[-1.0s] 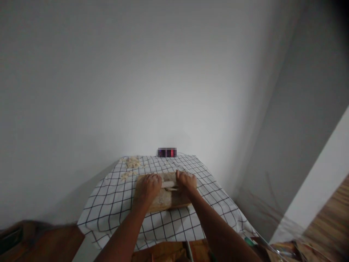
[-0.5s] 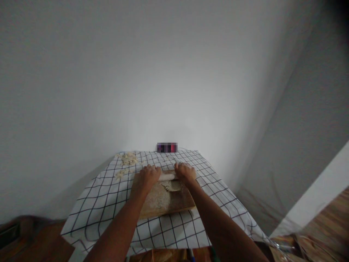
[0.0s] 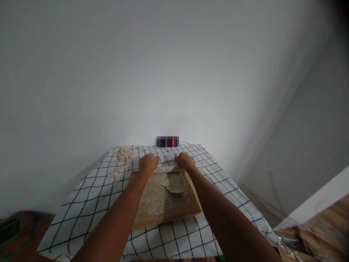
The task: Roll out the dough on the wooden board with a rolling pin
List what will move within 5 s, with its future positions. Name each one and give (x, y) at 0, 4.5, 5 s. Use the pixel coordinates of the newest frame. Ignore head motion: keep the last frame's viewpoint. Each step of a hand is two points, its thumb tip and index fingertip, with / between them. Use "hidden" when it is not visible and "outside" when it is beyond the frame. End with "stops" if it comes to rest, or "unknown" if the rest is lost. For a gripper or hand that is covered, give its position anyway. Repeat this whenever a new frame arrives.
left hand: (156, 155)/(154, 160) (166, 154)/(162, 159) (165, 159)/(162, 163)

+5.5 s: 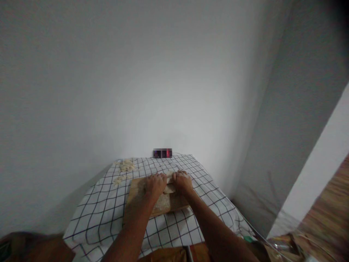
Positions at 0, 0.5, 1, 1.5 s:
wooden rolling pin: (170, 181) (171, 188) stops
left hand: (162, 178)/(163, 179) (166, 184)/(165, 186) (166, 195)/(164, 190) (167, 187)/(165, 185)
right hand: (175, 178)/(174, 178) (176, 185)/(174, 184) (175, 191)/(173, 190) (176, 184)/(175, 183)

